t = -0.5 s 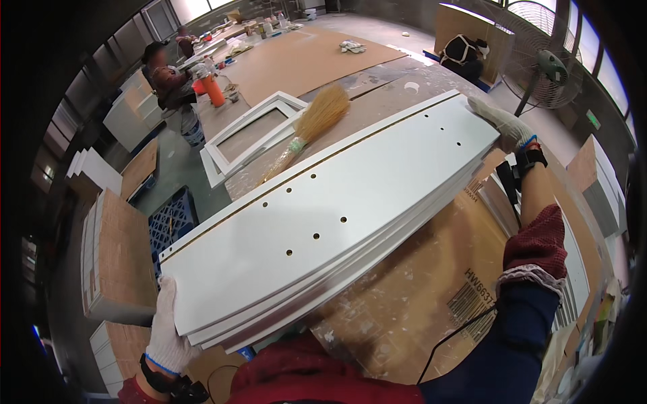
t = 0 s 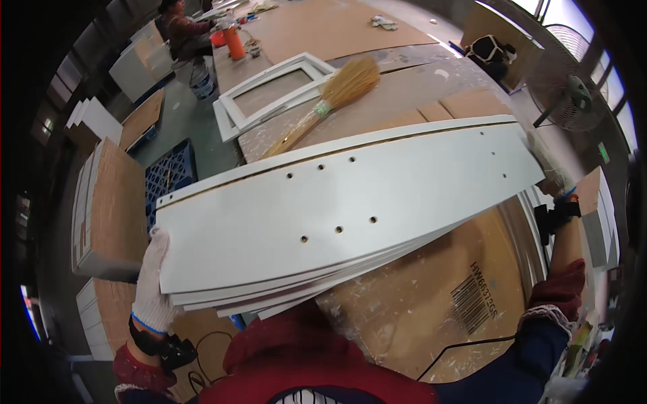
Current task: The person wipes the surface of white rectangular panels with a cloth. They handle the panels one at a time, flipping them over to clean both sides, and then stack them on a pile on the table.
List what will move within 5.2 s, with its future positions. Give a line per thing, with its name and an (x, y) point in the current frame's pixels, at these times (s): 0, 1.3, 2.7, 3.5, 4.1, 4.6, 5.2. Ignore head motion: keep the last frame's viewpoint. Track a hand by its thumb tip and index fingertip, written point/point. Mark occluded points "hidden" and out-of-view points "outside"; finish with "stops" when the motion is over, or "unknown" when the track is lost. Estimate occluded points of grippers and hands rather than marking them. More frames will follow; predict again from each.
stack of white drilled panels: (349, 207) (257, 249) outside outside outside outside outside
left hand: (159, 229)/(184, 221) (164, 305)/(158, 289) outside outside outside unknown
right hand: (529, 134)/(512, 148) (286, 149)/(292, 156) (148, 385)/(160, 385) outside outside outside outside

